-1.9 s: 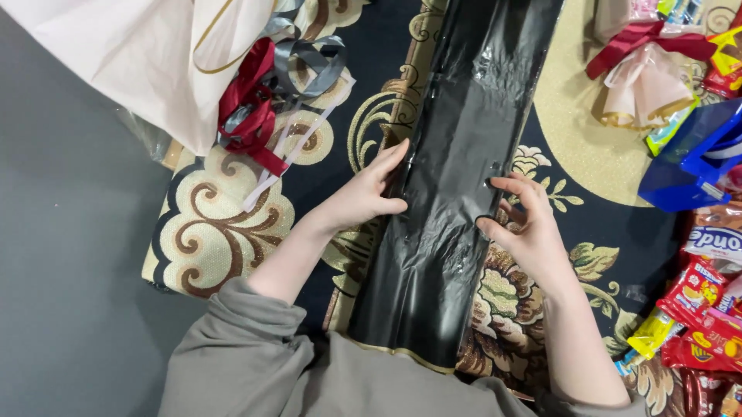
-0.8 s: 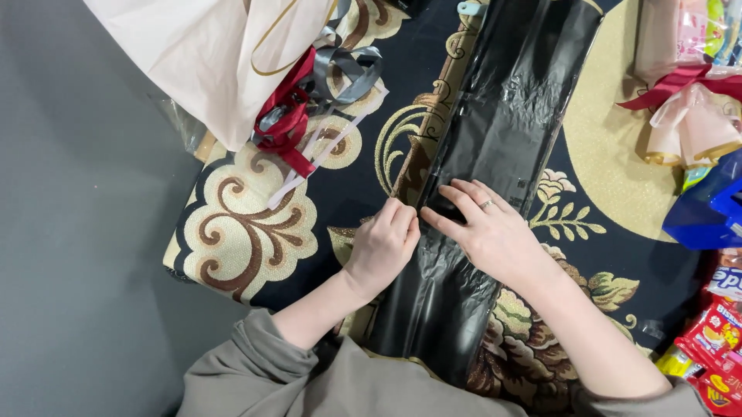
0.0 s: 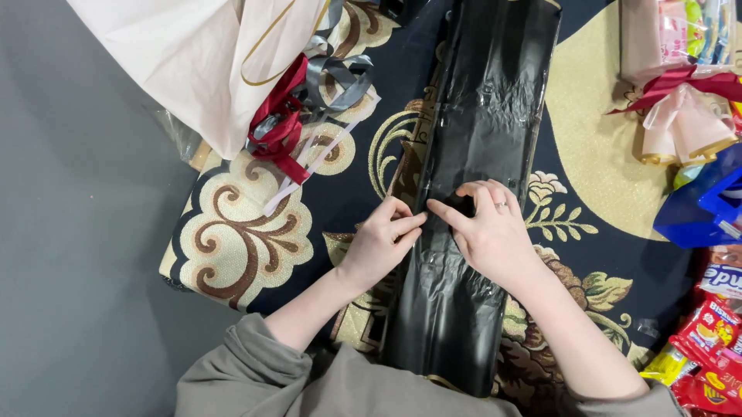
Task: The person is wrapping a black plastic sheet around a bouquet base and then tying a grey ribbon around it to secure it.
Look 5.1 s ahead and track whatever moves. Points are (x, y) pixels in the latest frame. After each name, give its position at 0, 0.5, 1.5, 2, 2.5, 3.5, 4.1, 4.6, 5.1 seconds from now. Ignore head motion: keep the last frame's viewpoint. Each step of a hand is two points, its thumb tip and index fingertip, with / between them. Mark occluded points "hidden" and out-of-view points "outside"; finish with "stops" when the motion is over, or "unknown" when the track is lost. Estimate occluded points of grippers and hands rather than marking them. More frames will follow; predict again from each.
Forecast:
snack bouquet in black plastic wrap: (478, 180) (477, 182) (472, 184) (468, 190) (476, 168) (453, 175) (460, 159) (458, 160) (455, 165)
left hand: (418, 228)/(428, 218) (427, 191)/(416, 183) (424, 220)/(420, 180) (418, 180)/(414, 175) (466, 173)/(469, 123) (448, 208)/(472, 183) (413, 185)/(416, 150) (403, 160)/(415, 144) (415, 175)/(432, 166)
right hand: (459, 216)/(438, 203) (452, 223)/(434, 212) (505, 246)/(524, 225) (516, 202)/(522, 196) (502, 181)/(511, 170) (477, 208)/(497, 160) (469, 224)/(492, 158) (466, 219)/(480, 165) (449, 215)/(445, 179)

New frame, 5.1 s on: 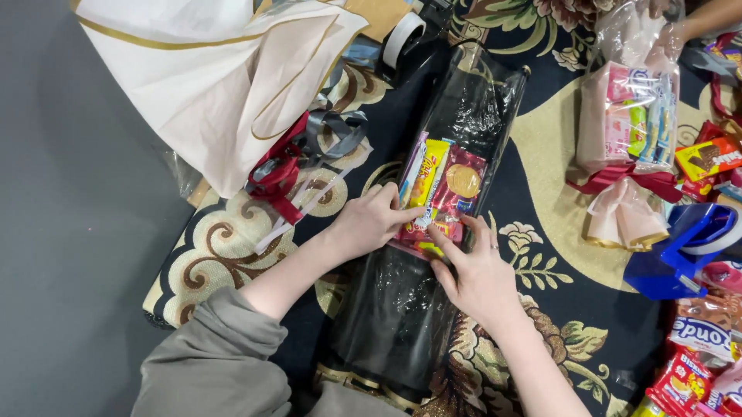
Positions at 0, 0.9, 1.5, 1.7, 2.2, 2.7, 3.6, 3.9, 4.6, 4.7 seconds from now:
grey satin ribbon: (336, 134) (348, 170) (397, 193) (408, 198) (406, 200) (454, 219) (477, 274) stops
grey satin ribbon: hidden (362, 180) (593, 277) (599, 249) (589, 280) (573, 282) (580, 284) (576, 284) (569, 279) (569, 281)
left hand: (401, 222)/(417, 214) (357, 185)/(370, 181) (314, 195)/(319, 173) (292, 179)/(303, 160) (339, 186)/(348, 181) (451, 228)/(446, 231) (476, 271)/(478, 275) (474, 268)/(473, 274) (471, 275)/(464, 279) (473, 278)/(465, 280)
right hand: (432, 262)/(429, 227) (444, 252)/(450, 226) (634, 272)/(636, 258) (676, 303)/(685, 298) (501, 236)/(499, 214) (461, 234)/(463, 217) (504, 271)/(500, 268) (478, 267)/(477, 258) (495, 262)/(492, 260) (494, 261)/(494, 258)

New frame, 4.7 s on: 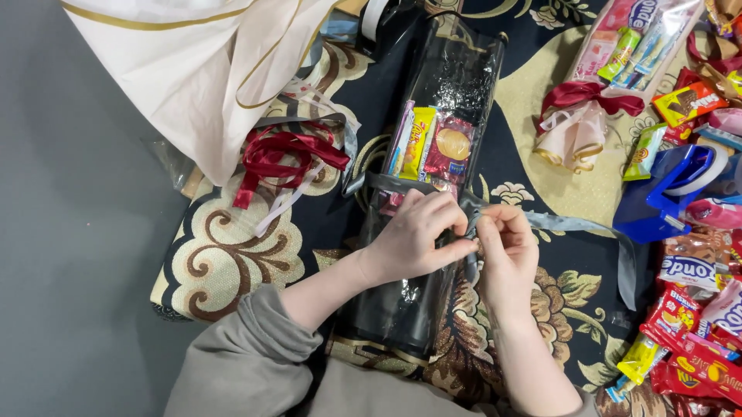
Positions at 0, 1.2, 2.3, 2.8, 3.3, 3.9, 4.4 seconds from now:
grey satin ribbon: (467, 226) (464, 211) (462, 216) (461, 222) (414, 206) (422, 223) (316, 155)
grey satin ribbon: (559, 224) (528, 238) (570, 265) (581, 270) (626, 280) (648, 264) (647, 282)
left hand: (467, 232)/(460, 234) (448, 198)/(453, 206) (466, 213)/(474, 204) (449, 198)/(451, 201) (411, 183)/(413, 186) (417, 191)/(426, 186) (293, 134)/(316, 105)
right hand: (487, 215)/(487, 213) (546, 211)/(553, 207) (484, 233)/(493, 218) (506, 232)/(504, 220) (676, 232)/(706, 219) (648, 247)/(644, 240) (479, 225)/(474, 211)

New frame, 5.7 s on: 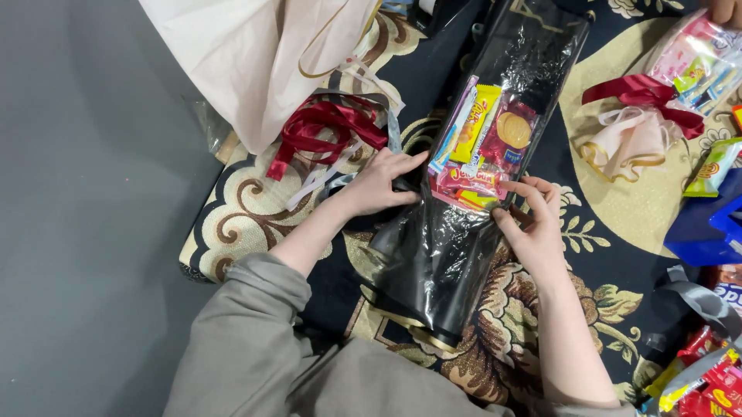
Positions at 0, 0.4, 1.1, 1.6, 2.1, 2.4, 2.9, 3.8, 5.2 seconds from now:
snack bouquet in black plastic wrap: (473, 168) (480, 163) (480, 163) (480, 163) (487, 173) (492, 170) (493, 157) (471, 168) (468, 170)
grey satin ribbon: (392, 139) (479, 209) (516, 237) (470, 207) (536, 285) (565, 266) (583, 254) (528, 216) (578, 277)
left hand: (414, 202)/(426, 153) (470, 209)/(472, 219) (407, 208)/(417, 203) (375, 184)/(377, 178) (416, 298)/(467, 319) (471, 336)/(506, 357) (496, 298)/(493, 306) (420, 190)/(424, 187) (410, 184)/(420, 183)
right hand: (496, 211)/(505, 186) (475, 235)/(487, 172) (661, 275)/(675, 255) (534, 243)/(526, 228) (548, 257)/(536, 245) (549, 296)/(555, 293) (474, 234)/(478, 250) (529, 222)/(540, 208) (497, 229)/(503, 216)

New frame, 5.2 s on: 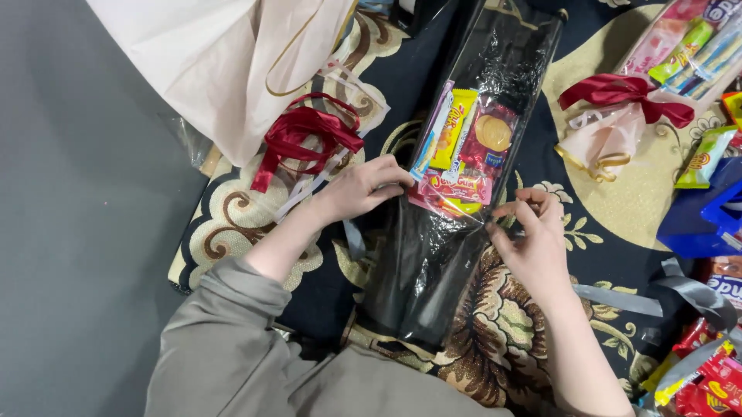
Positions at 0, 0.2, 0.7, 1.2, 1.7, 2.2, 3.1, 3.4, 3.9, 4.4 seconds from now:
grey satin ribbon: (586, 292) (586, 292) (586, 292) (586, 292) (586, 292) (500, 232) (516, 242) (518, 234) (548, 145) (557, 134)
left hand: (401, 187)/(411, 186) (405, 190)/(412, 192) (414, 205)/(415, 190) (413, 206)/(410, 194) (408, 199)/(412, 192) (382, 181)/(384, 173) (351, 149)/(362, 156) (436, 150)/(483, 132) (567, 130)/(535, 145) (559, 124)/(550, 127)
right hand: (491, 228)/(497, 215) (479, 227)/(479, 215) (477, 237)/(481, 212) (471, 233)/(482, 214) (471, 227)/(479, 216) (511, 238)/(519, 234) (611, 264)/(593, 253) (568, 234)/(552, 208) (554, 143)/(573, 155) (551, 136)/(556, 128)

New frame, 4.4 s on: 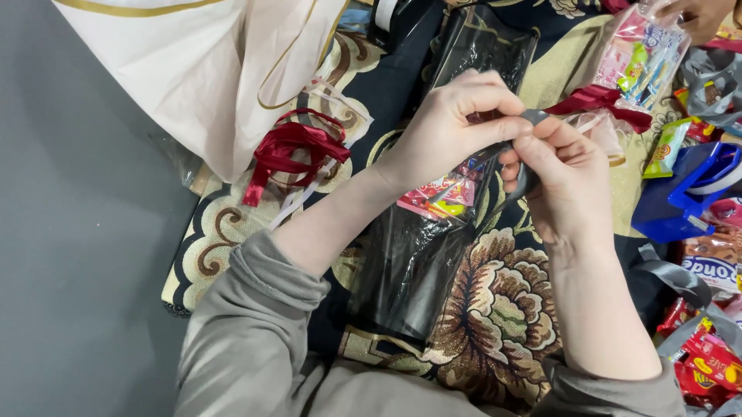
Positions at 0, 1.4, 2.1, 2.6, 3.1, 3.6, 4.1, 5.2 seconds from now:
grey satin ribbon: (522, 130) (489, 159) (482, 178) (489, 169) (458, 189) (426, 214) (425, 216) (430, 224)
left hand: (526, 124)/(519, 127) (461, 147)/(473, 157) (468, 157)/(471, 161) (467, 164)/(473, 171) (396, 165)/(406, 170) (359, 172)/(368, 177) (371, 206)/(386, 188) (385, 219)/(387, 217)
right hand: (521, 136)/(525, 129) (494, 165)/(475, 148) (493, 170)/(465, 188) (492, 170)/(478, 153) (554, 193)/(549, 179) (476, 238)/(477, 227) (476, 238)/(473, 225) (484, 240)/(478, 239)

